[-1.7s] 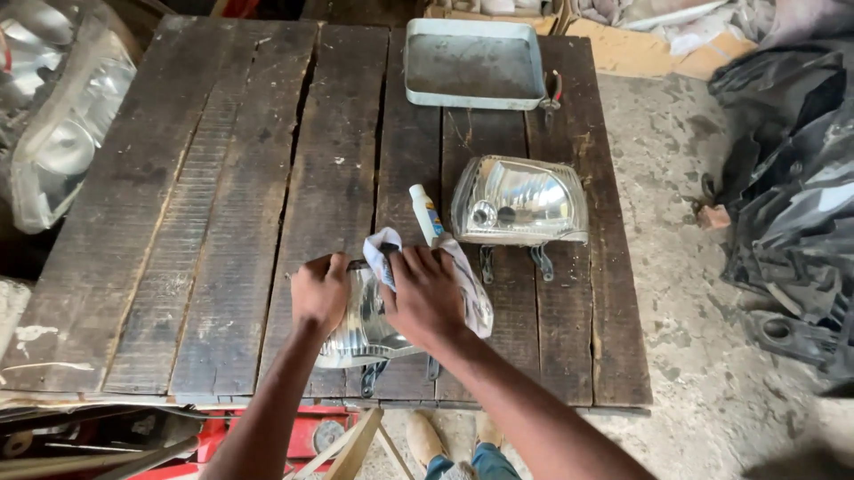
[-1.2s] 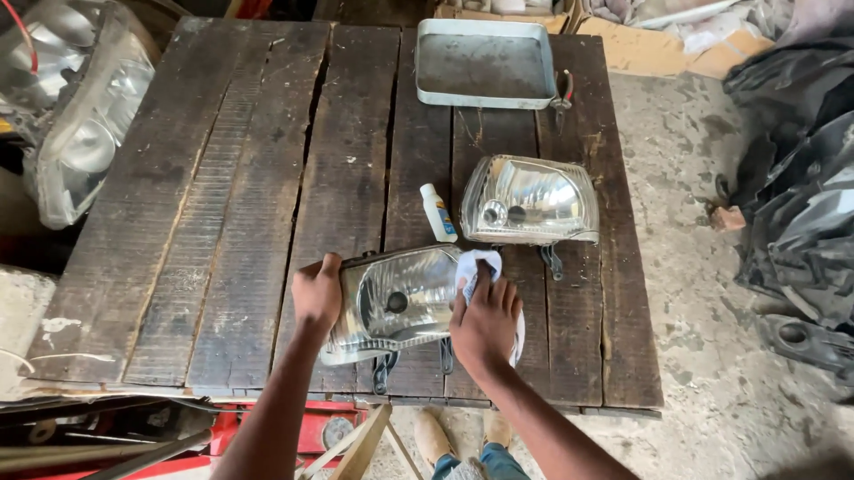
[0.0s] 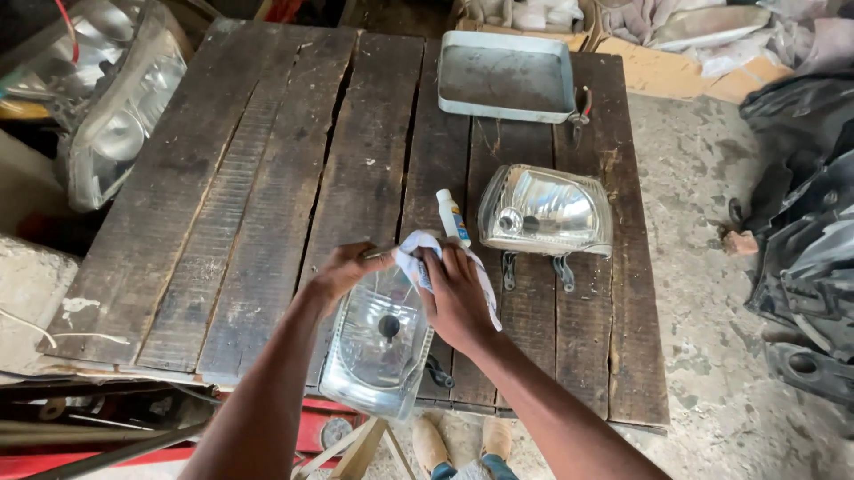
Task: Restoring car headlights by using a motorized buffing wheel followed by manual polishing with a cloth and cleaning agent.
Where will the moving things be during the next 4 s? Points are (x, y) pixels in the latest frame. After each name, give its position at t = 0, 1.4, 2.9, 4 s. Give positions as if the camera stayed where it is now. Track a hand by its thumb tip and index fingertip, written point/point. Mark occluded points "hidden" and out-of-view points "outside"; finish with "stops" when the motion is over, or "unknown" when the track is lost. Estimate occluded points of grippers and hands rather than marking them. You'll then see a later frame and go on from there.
clear car headlight: (382, 333) (375, 302) (360, 275) (372, 280)
white cloth with blue stripes: (443, 272) (426, 283) (383, 270) (466, 356)
left hand: (397, 260)/(389, 260) (353, 246)/(339, 261) (294, 266)/(309, 284) (311, 242)/(312, 265)
right hand: (422, 285)/(421, 255) (403, 315)/(396, 287) (364, 304)/(357, 276) (435, 313)/(447, 321)

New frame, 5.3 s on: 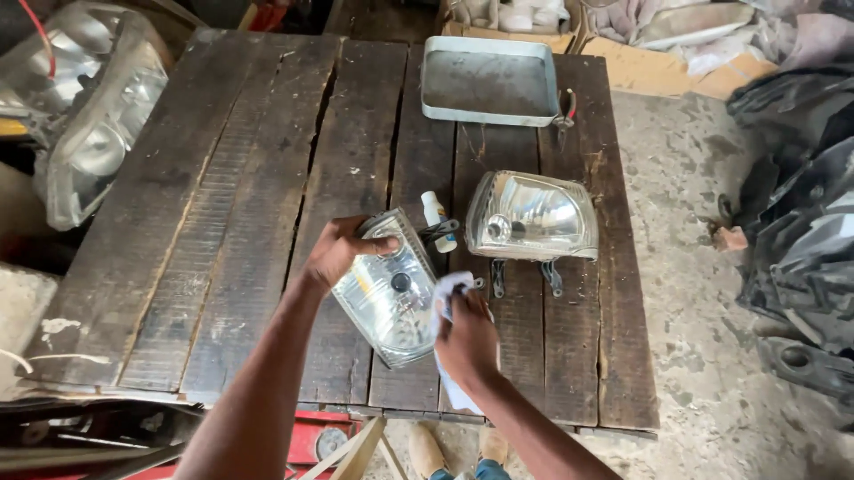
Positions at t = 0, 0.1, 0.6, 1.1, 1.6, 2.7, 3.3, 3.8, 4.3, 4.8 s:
clear car headlight: (387, 287) (394, 288) (400, 283) (380, 311) (414, 322) stops
white cloth with blue stripes: (459, 331) (447, 312) (462, 370) (441, 422) (509, 340) (458, 314) (458, 301) (471, 263) (473, 263) (456, 282)
left hand: (401, 247)/(391, 237) (402, 248)/(391, 239) (378, 238)/(360, 228) (370, 256)/(342, 271) (469, 249)/(456, 259) (487, 236)/(477, 249) (406, 225)/(426, 264) (417, 229)/(443, 226) (410, 208)/(407, 211) (407, 195)/(431, 234)
right hand: (443, 313)/(448, 306) (433, 299)/(438, 294) (446, 324)/(450, 330) (393, 372)/(405, 388) (482, 286)/(493, 295) (472, 232)/(468, 259) (477, 232)/(474, 266) (501, 224)/(490, 236) (507, 214)/(497, 215) (436, 234)/(453, 234)

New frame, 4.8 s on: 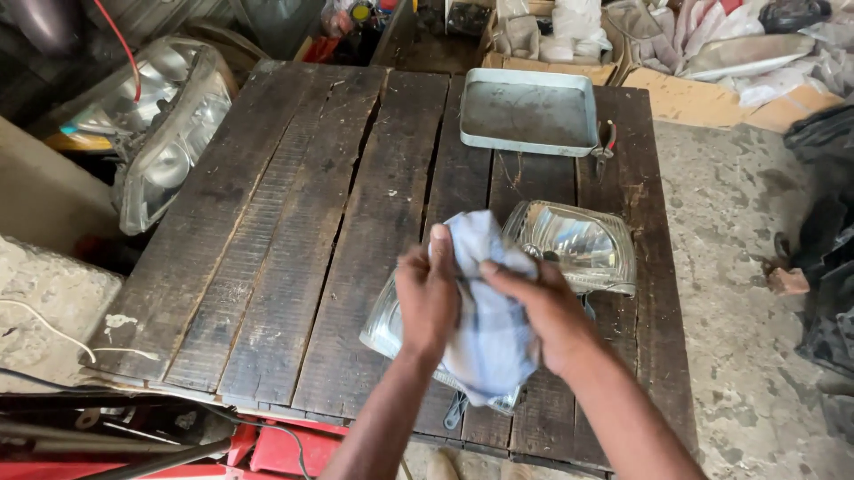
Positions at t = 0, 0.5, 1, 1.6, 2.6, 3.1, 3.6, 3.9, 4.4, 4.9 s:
clear car headlight: (440, 337) (447, 335) (449, 329) (448, 334) (455, 337) stops
white cloth with blue stripes: (486, 307) (478, 324) (474, 316) (497, 336) (489, 323) (493, 314) (505, 312) stops
left hand: (443, 219)/(464, 257) (404, 263)/(402, 278) (388, 266)/(397, 301) (387, 267)/(399, 302) (399, 268)/(406, 303) (410, 265)/(412, 296) (400, 266)/(404, 296) stops
right hand: (468, 258)/(485, 259) (446, 327)/(451, 286) (441, 332)/(437, 290) (554, 259)/(527, 284) (424, 318)/(434, 294) (441, 310)/(457, 292) (456, 307)/(473, 293) stops

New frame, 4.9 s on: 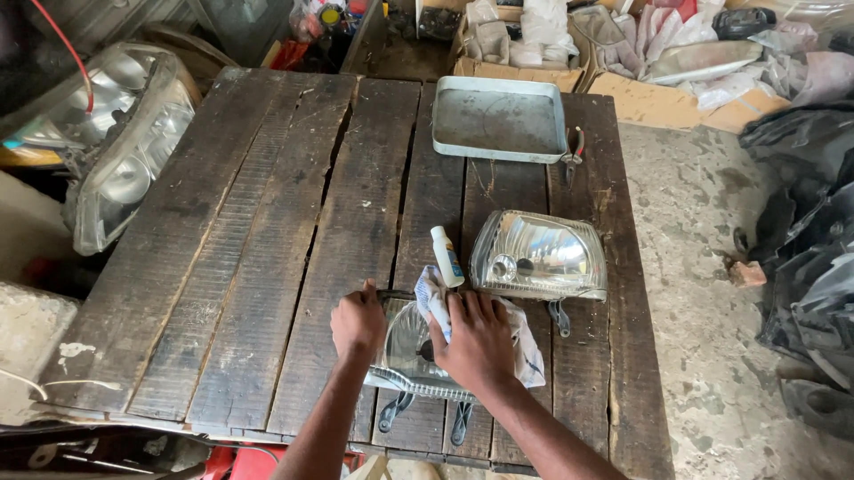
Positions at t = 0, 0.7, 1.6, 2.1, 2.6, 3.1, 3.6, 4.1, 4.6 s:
clear car headlight: (438, 347) (437, 349) (438, 362) (438, 355) (441, 348) (438, 352) (440, 354) (445, 361) (450, 374)
white cloth with blue stripes: (480, 324) (481, 325) (472, 334) (489, 330) (494, 352) (509, 341) (508, 347) (543, 410) (470, 349)
left hand: (373, 281)/(382, 313) (374, 281)/(383, 311) (370, 288)/(382, 314) (370, 287)/(382, 317) (355, 295)/(367, 319) (347, 305)/(367, 331) (352, 308)/(361, 324) (349, 307)/(361, 326) (368, 300)/(377, 335)
right hand: (432, 317)/(451, 305) (433, 319)/(452, 311) (422, 334)/(434, 308) (434, 344)/(452, 305) (442, 373)/(456, 328) (465, 354)/(486, 314) (478, 357)/(494, 325) (516, 356)/(532, 379) (408, 354)/(410, 324)

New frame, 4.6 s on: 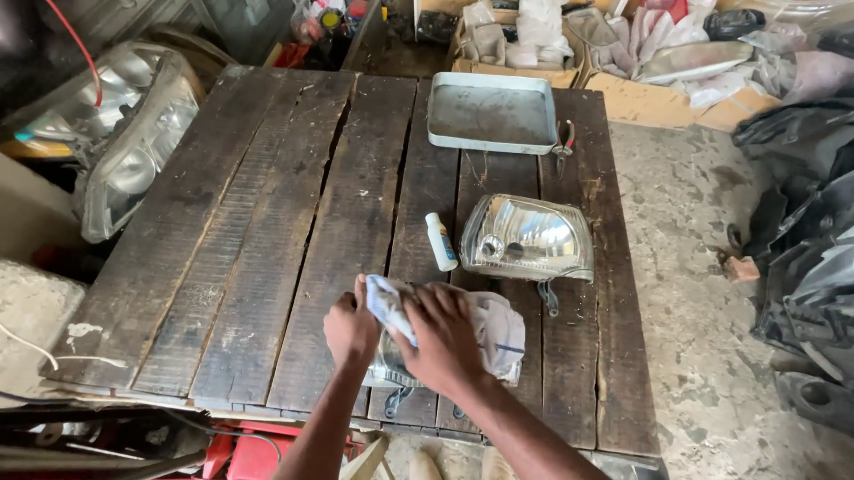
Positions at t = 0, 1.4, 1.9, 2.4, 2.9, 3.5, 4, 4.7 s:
clear car headlight: (438, 336) (434, 324) (422, 311) stops
white cloth with blue stripes: (460, 323) (499, 344) (447, 324) (447, 325) (450, 304) (454, 276) (461, 324) (469, 300)
left hand: (364, 280)/(373, 315) (370, 265)/(375, 299) (429, 248)/(435, 264) (414, 237)/(414, 284) (378, 225)/(393, 262) (411, 220)/(427, 241) (424, 233)/(432, 263) (407, 221)/(433, 251)
right hand: (401, 328)/(403, 299) (489, 332)/(499, 318) (438, 266)/(433, 277) (467, 260)/(463, 270) (497, 234)/(492, 277) (491, 246)/(498, 253) (518, 225)/(511, 238) (468, 248)/(481, 260)

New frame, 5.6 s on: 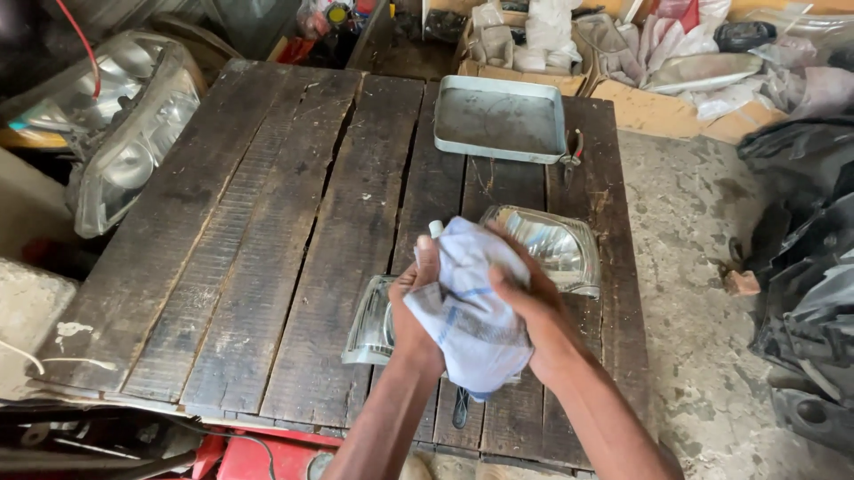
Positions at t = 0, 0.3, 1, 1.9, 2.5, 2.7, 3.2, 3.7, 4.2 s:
white cloth with blue stripes: (470, 307) (467, 326) (463, 304) (435, 300) (445, 306) (450, 309) (486, 316) (500, 327) (512, 338)
left hand: (440, 235)/(464, 274) (447, 241)/(441, 268) (327, 274)/(360, 312) (327, 278)/(365, 315) (328, 281)/(365, 322) (329, 279)/(366, 320) (323, 286)/(360, 325) (323, 283)/(346, 319) (316, 297)/(346, 327)
right hand: (490, 266)/(487, 236) (473, 294)/(473, 275) (428, 338)/(422, 306) (398, 319)/(390, 286) (403, 317)/(399, 292) (404, 323)/(398, 291) (443, 322)/(439, 292) (460, 339)/(456, 310) (482, 356)/(479, 316)

